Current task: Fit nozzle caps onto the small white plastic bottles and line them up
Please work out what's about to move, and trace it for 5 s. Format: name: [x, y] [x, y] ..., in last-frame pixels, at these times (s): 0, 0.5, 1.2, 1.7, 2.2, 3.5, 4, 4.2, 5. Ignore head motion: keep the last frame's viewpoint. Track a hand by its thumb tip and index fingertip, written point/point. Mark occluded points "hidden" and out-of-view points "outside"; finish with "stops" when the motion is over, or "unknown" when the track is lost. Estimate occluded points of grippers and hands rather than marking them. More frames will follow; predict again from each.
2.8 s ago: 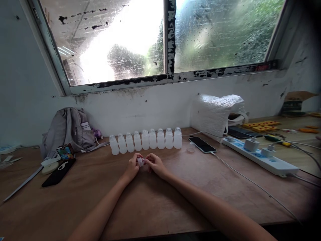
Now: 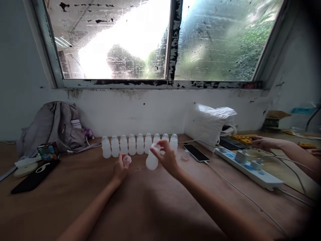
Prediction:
small white plastic bottle: [152, 159] [153, 172] [153, 170] [157, 170] [158, 170] [160, 172] [157, 176] [157, 175] [164, 171]
white nozzle cap: [127, 160] [152, 160] [153, 159] [158, 158] [159, 159] [162, 161] [161, 163] [160, 161] [166, 160]
left hand: [130, 158]/[129, 156] [155, 160]/[153, 155] [159, 165]/[154, 154] [165, 177]/[159, 162] [166, 177]/[161, 162] [167, 180]/[163, 167] [164, 176]/[162, 176] [160, 172]/[165, 178] [169, 177]/[164, 170]
right hand: [152, 147]/[156, 144] [150, 167]/[153, 159] [159, 154]/[158, 154] [161, 153]/[157, 153] [161, 155]/[157, 156] [162, 155]/[159, 156] [164, 157]/[157, 150] [164, 157]/[156, 152] [160, 159]/[158, 156]

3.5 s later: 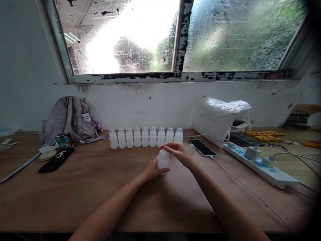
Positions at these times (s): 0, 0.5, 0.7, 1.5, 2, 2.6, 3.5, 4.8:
small white plastic bottle: [163, 163] [159, 166] [159, 165] [166, 162] [144, 148] [146, 149] [151, 156] [157, 164]
white nozzle cap: [164, 153] [163, 154] [163, 152] [168, 151] [150, 145] [152, 145] [160, 153] [166, 164]
clear plastic cover cap: [191, 149] [191, 149] [191, 149] [191, 149] [189, 147] [187, 145] [165, 153] [171, 164]
left hand: [169, 170]/[166, 158] [165, 166]/[164, 167] [162, 163]/[167, 168] [171, 168]/[167, 161] [145, 153]/[141, 146] [147, 155]/[144, 147] [151, 159]/[151, 152] [157, 168]/[158, 159]
right hand: [164, 147]/[162, 148] [166, 148]/[160, 142] [166, 149]/[159, 144] [162, 151]/[161, 147] [179, 146]/[180, 140] [184, 143]/[189, 141] [165, 150]/[165, 149] [168, 147]/[163, 158]

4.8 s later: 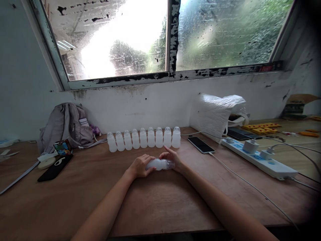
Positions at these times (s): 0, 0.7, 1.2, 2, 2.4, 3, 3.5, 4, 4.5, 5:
small white plastic bottle: [156, 165] [156, 166] [157, 166] [155, 162] [155, 163] [154, 159] [106, 141] [100, 146] [103, 146] [109, 147]
white nozzle cap: [165, 164] [165, 165] [165, 166] [163, 160] [164, 160] [162, 157] [103, 133] [97, 139] [100, 138] [107, 139]
clear plastic cover cap: [169, 164] [169, 165] [169, 166] [166, 159] [167, 159] [165, 156] [102, 130] [96, 137] [100, 136] [106, 137]
left hand: [156, 169]/[157, 160] [156, 170]/[157, 160] [156, 170]/[157, 161] [155, 166]/[155, 157] [156, 162]/[155, 161] [155, 165]/[154, 154] [111, 143]/[105, 142] [104, 148]/[100, 147] [108, 151]/[100, 148] [113, 153]/[106, 150]
right hand: [165, 146]/[161, 158] [162, 149]/[161, 159] [163, 149]/[162, 160] [162, 148]/[163, 158] [165, 149]/[168, 160] [163, 148]/[161, 151] [161, 150]/[158, 153] [159, 151]/[158, 155] [159, 151]/[158, 155] [162, 150]/[161, 153]

